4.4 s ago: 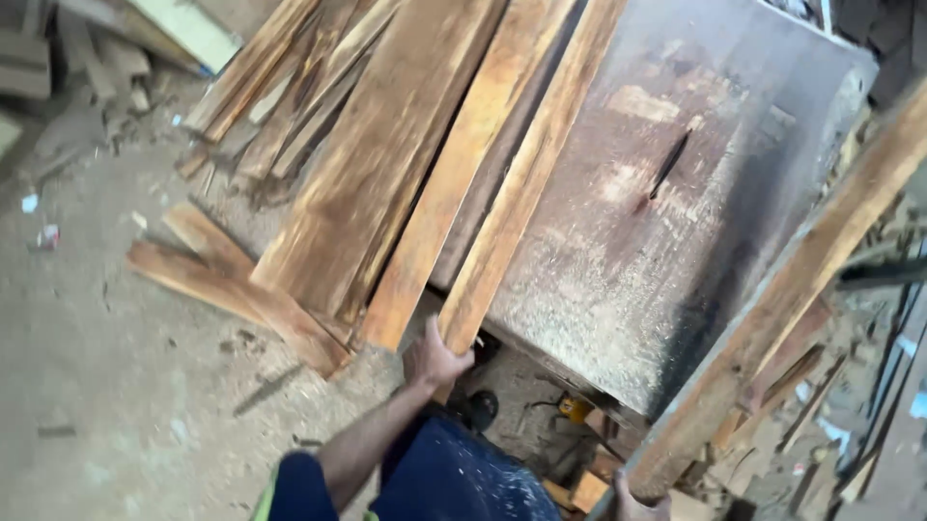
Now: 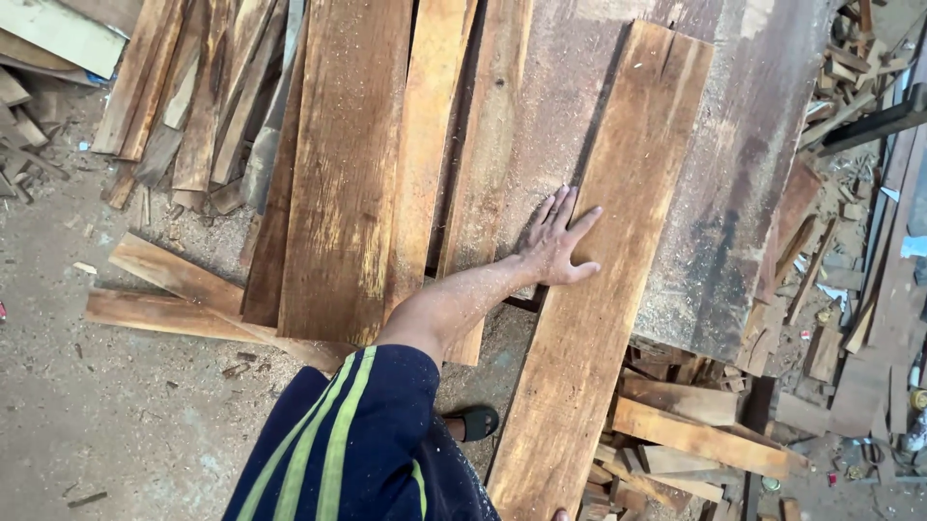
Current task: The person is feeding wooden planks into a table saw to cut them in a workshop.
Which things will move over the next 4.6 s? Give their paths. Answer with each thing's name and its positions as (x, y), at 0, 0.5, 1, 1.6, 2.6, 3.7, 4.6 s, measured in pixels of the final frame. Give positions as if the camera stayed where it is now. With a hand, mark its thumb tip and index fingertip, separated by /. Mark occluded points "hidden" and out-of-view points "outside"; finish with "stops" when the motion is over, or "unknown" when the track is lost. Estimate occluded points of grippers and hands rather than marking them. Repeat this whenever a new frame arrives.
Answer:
golden-brown wooden plank: (608, 275) (611, 242) (611, 226) (613, 198) (624, 159) (630, 123) (627, 121)
left hand: (593, 269)/(595, 204) (588, 270)/(596, 208) (588, 268)/(596, 210) (586, 265)/(594, 207) (581, 261)/(590, 208) (583, 267)/(583, 211) (528, 369)/(534, 312)

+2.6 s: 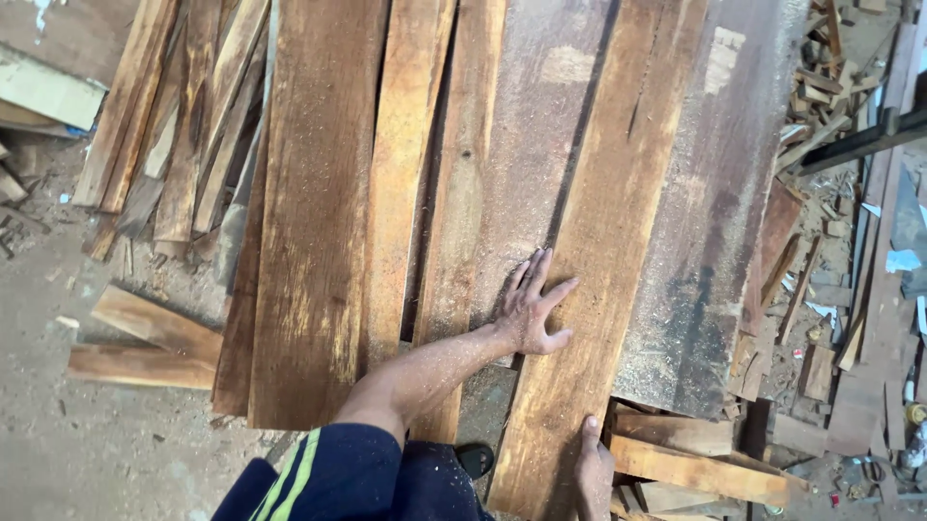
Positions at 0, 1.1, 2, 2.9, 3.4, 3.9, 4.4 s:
golden-brown wooden plank: (605, 224) (610, 190) (606, 197) (612, 194) (614, 166) (622, 134) (627, 111)
left hand: (564, 334)/(572, 279) (566, 338)/(565, 281) (513, 446)/(518, 386) (517, 410)/(527, 362) (517, 388)/(533, 335) (531, 355)/(544, 297) (545, 324)/(552, 261)
right hand: (592, 421)/(574, 452) (603, 376)/(582, 410) (563, 461)/(579, 429) (578, 439)/(588, 401) (593, 411)/(595, 377) (597, 378)/(607, 337) (599, 344)/(622, 302)

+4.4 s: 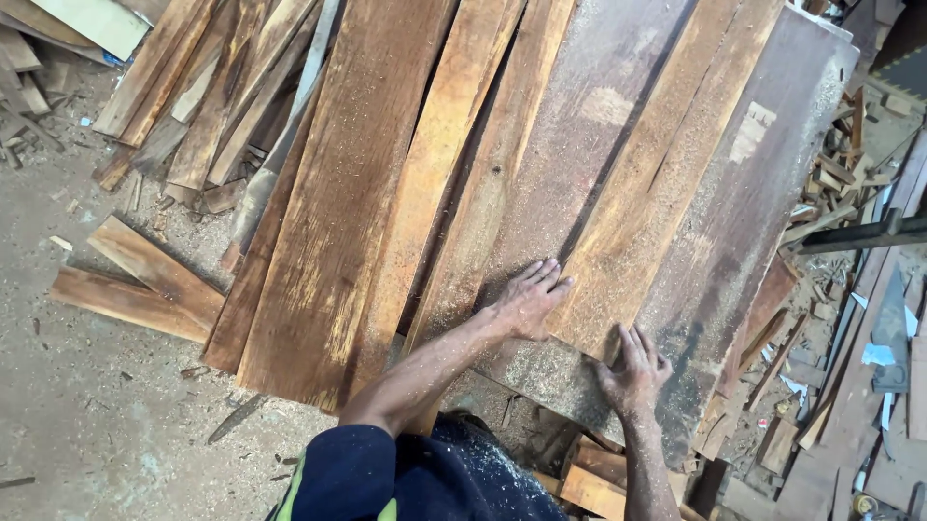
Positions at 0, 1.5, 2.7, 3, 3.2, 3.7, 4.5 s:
golden-brown wooden plank: (669, 145) (681, 108) (687, 87) (694, 74) (698, 57) outside (564, 206)
narrow golden-brown sawn strip: hidden hidden hidden hidden hidden (804, 46) (693, 362)
left hand: (547, 332)/(566, 274) (584, 243)/(601, 213) (591, 194)/(606, 160) (617, 200)/(616, 147) (599, 172)/(617, 136) (626, 97)/(595, 81) (507, 426)/(470, 363)
right hand: (594, 361)/(625, 326) (632, 273)/(652, 246) (652, 236)/(668, 197) (659, 219)/(676, 183) (661, 206)/(682, 168) (718, 183)/(750, 186) (574, 475)/(617, 472)

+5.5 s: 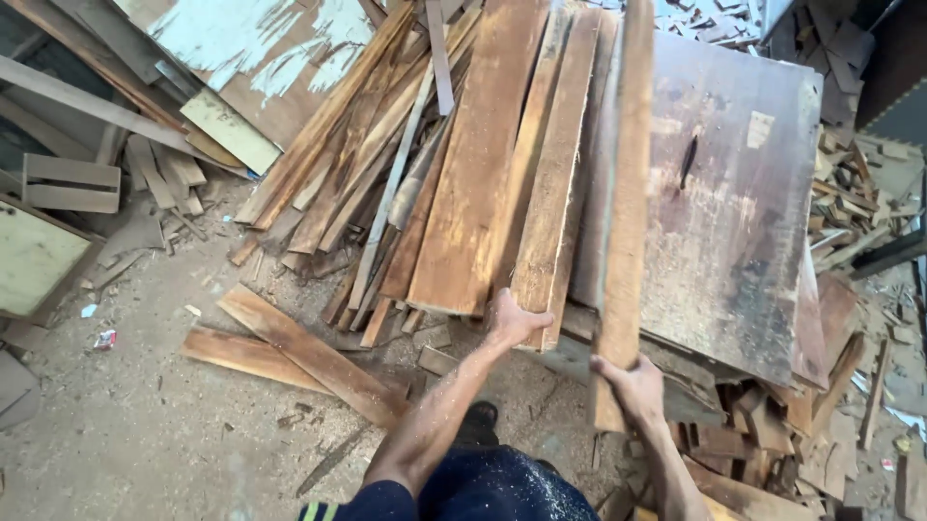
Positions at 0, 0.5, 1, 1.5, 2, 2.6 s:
golden-brown wooden plank: (558, 166) (514, 159) (503, 172) (499, 178) stops
narrow golden-brown sawn strip: (627, 195) (543, 150) (532, 164) (530, 173) (523, 171) (553, 218)
reddish-brown wooden plank: (478, 152) (478, 152) (478, 152) (458, 191) (457, 182) (475, 174)
left hand: (550, 320)/(517, 296) (501, 321)/(473, 297) (500, 318)/(465, 294) (425, 297)/(378, 269) (428, 279)/(371, 259) (417, 259)/(412, 261)
right hand: (598, 362)/(619, 359) (516, 296)/(549, 305) (522, 290)/(539, 303) (521, 298)/(540, 291) (498, 292)/(534, 280) (493, 309)/(541, 286)

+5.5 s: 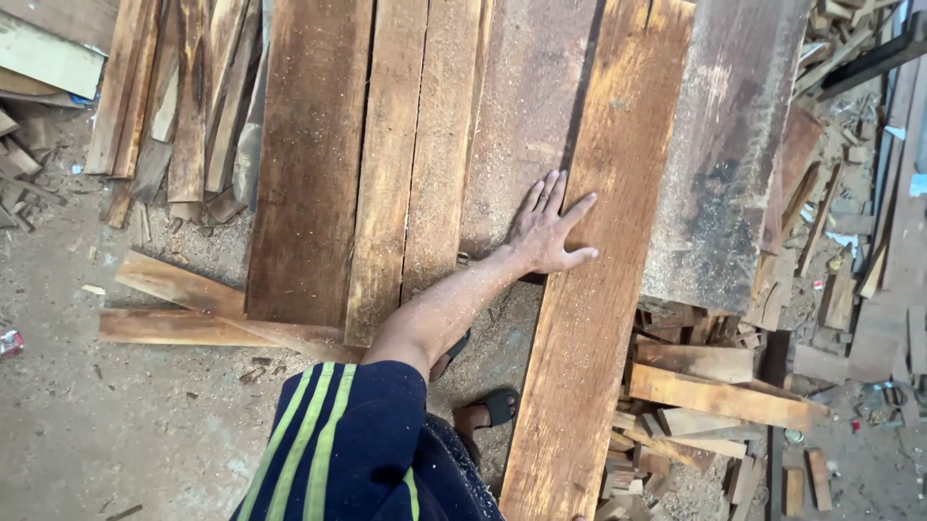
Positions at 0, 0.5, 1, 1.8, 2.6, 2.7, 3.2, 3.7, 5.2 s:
reddish-brown wooden plank: (597, 260) (604, 227) (605, 194) (613, 113) (609, 117) (617, 123) (614, 101) (614, 53) outside
left hand: (592, 255)/(593, 191) (589, 262)/(590, 194) (585, 265)/(586, 196) (575, 262)/(577, 193) (582, 269)/(575, 202) (575, 281)/(563, 212) (539, 331)/(533, 271) (543, 287)/(536, 226) (555, 187)/(557, 142)

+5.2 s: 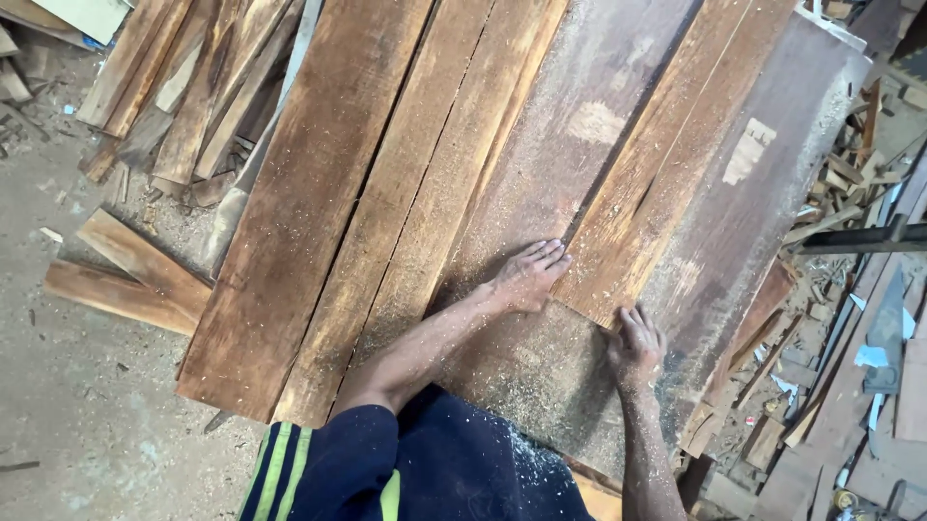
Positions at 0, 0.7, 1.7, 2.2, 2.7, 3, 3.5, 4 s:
reddish-brown wooden plank: (669, 145) (675, 127) outside (614, 126) (524, 252) (529, 305) (371, 226) (352, 148)
narrow reddish-brown sawn strip: hidden hidden (781, 66) (748, 197) (716, 325) (744, 318) (512, 300) (433, 152)
left hand: (551, 295)/(567, 255) (565, 264)/(580, 219) (606, 123)/(576, 86) (535, 317)/(496, 261) (474, 449)/(437, 410) (444, 501)/(420, 450) (350, 403)/(324, 356) (317, 327)/(299, 291)
right hand: (618, 329)/(624, 308) (629, 292)/(637, 270) (702, 215)/(736, 223) unknown

